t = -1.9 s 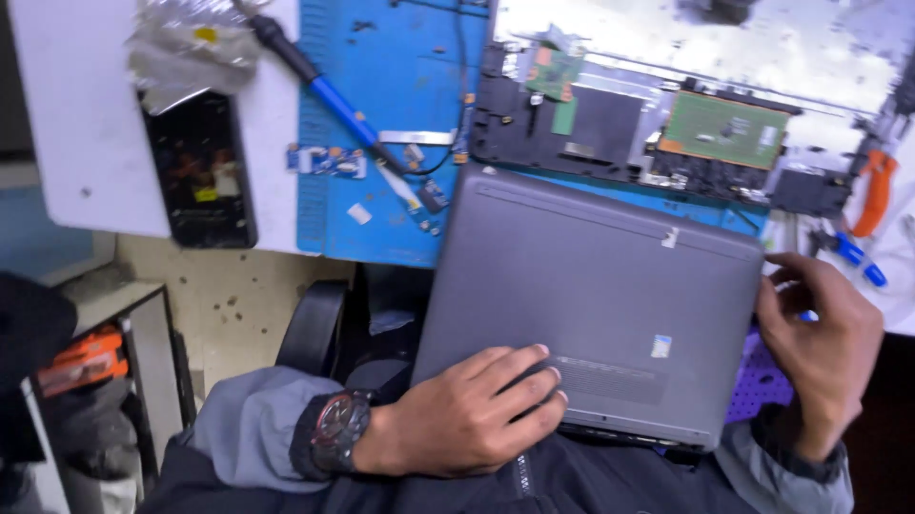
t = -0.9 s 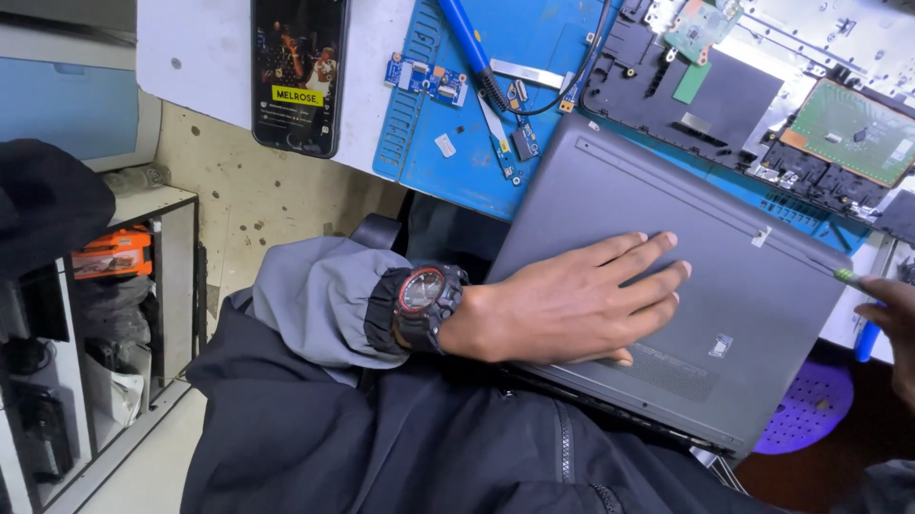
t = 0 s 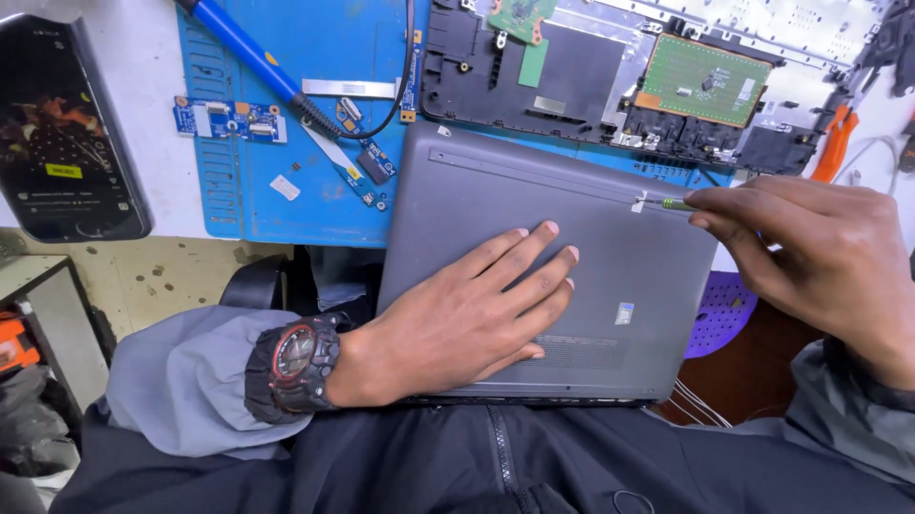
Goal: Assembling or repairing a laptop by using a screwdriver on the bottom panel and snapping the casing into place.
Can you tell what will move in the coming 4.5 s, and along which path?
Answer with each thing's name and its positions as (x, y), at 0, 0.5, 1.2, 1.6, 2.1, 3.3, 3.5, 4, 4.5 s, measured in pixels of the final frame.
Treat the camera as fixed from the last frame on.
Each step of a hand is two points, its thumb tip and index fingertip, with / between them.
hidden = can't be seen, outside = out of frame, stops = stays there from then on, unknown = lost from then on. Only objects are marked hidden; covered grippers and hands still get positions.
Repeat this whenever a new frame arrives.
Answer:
green precision screwdriver: (701, 207) (695, 206) (669, 200) (665, 192) (691, 212) (672, 201) (697, 196) (712, 182) (687, 199)
gray laptop: (546, 271) (545, 269) (543, 263) (536, 269) (547, 267) (567, 260) (566, 260) (563, 259) (551, 269)
right hand: (702, 221)/(694, 201) (677, 206)/(766, 241) (831, 196)/(765, 239) (809, 186)/(776, 219) (678, 217)/(718, 199) (696, 210)/(672, 198) (697, 202)/(749, 204) (697, 206)/(711, 146) (675, 214)/(720, 198)

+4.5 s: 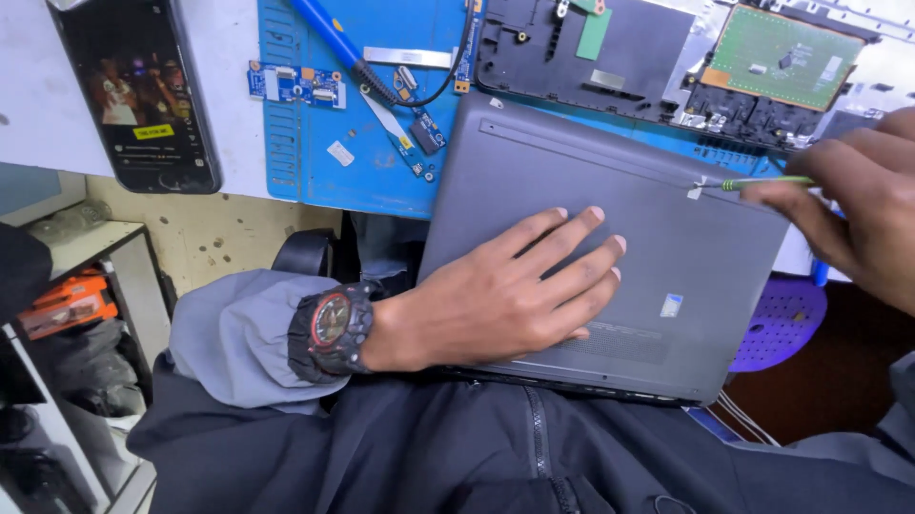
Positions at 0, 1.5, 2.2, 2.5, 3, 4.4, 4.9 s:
green precision screwdriver: (762, 183) (747, 191) (775, 188) (782, 198) (791, 190) (759, 263) (795, 261)
left hand: (591, 327)/(609, 275) (79, 138)/(117, 75) (269, 305)/(277, 170) (565, 358)/(549, 304) (563, 334)/(544, 286) unknown
right hand: (746, 199)/(802, 183) (740, 207)/(748, 219) (754, 210)/(772, 176) (777, 197)/(782, 183) (776, 194)/(794, 189) (763, 268)/(791, 275) (804, 266)/(833, 266)

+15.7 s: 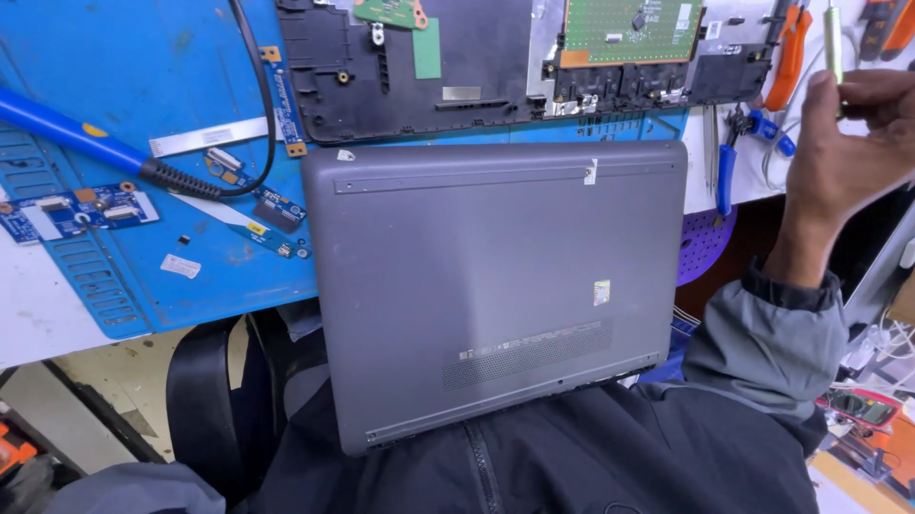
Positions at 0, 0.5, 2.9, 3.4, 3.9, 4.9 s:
green precision screwdriver: (833, 50) (773, 87) stops
right hand: (832, 65)/(846, 88) (744, 146)/(768, 143) (499, 446)/(459, 424) (478, 472)/(456, 426) outside/(392, 433) (473, 417)/(392, 424)

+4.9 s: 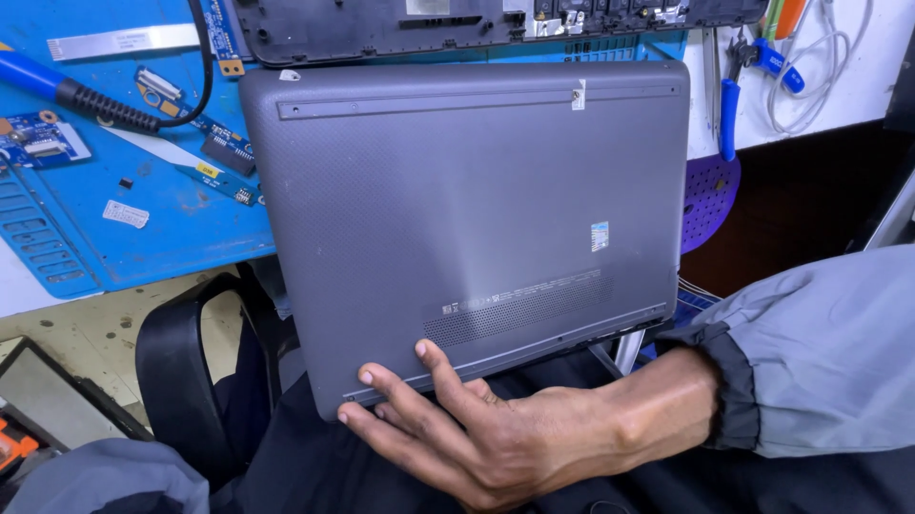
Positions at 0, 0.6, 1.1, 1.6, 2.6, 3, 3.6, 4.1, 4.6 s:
gray laptop: (479, 224) (475, 227) (478, 226) (474, 224) (476, 222) (474, 221) (474, 218) (471, 224) (468, 206)
left hand: (174, 495)/(197, 511) (173, 475)/(204, 496) (168, 487)/(197, 497) (172, 476)/(199, 504) (162, 492)/(196, 488) (170, 494)/(196, 498) (168, 477)/(195, 490) (175, 488)/(199, 500) (174, 500)/(193, 497)
right hand: (463, 382)/(379, 393) (417, 486)/(356, 409) (403, 495)/(346, 430) (392, 478)/(337, 431) (386, 490)/(325, 443) (370, 496)/(331, 416) (379, 488)/(349, 420) (463, 446)/(431, 405) (607, 321)/(638, 317)

